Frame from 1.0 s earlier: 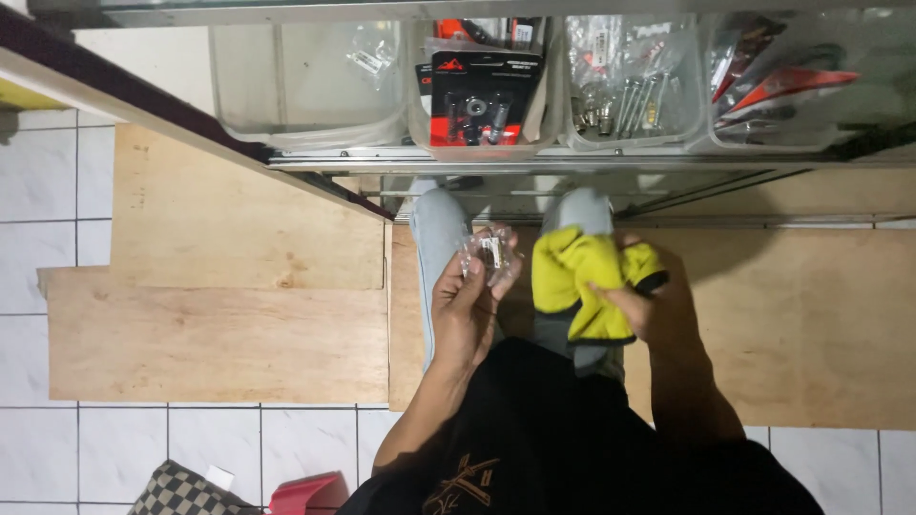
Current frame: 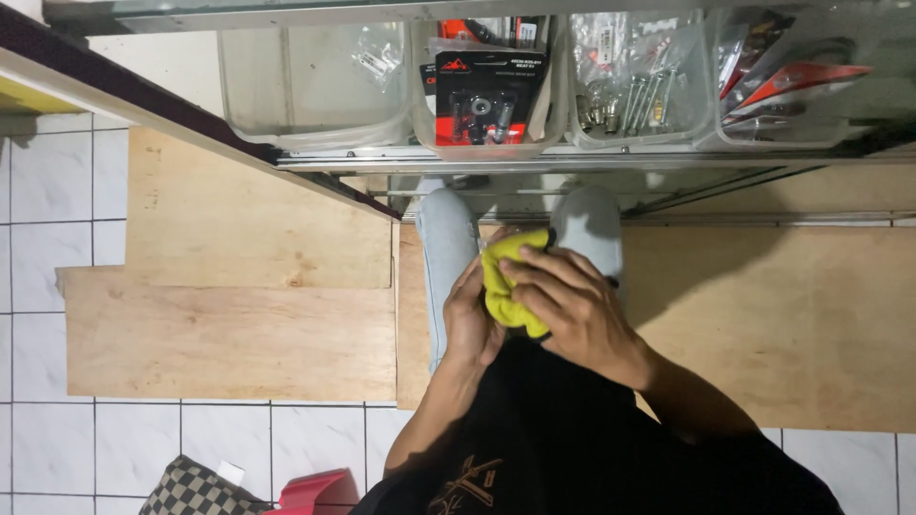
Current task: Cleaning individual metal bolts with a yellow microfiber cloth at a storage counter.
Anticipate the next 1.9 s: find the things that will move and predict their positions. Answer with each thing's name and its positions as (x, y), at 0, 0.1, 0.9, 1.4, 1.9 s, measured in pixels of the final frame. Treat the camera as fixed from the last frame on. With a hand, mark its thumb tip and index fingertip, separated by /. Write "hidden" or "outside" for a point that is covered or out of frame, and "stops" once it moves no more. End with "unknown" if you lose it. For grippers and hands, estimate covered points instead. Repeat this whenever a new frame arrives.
yellow microfiber cloth: (512, 283) (510, 301) (510, 313) (525, 295) (579, 272)
left hand: (485, 265)/(502, 244) (478, 262)/(496, 240) (466, 263)/(484, 238) (486, 260)/(499, 234) (500, 270)/(503, 245)
right hand: (512, 298)/(517, 291) (508, 319)/(515, 309) (514, 332)/(522, 320) (519, 310)/(530, 311) (578, 279)/(597, 251)

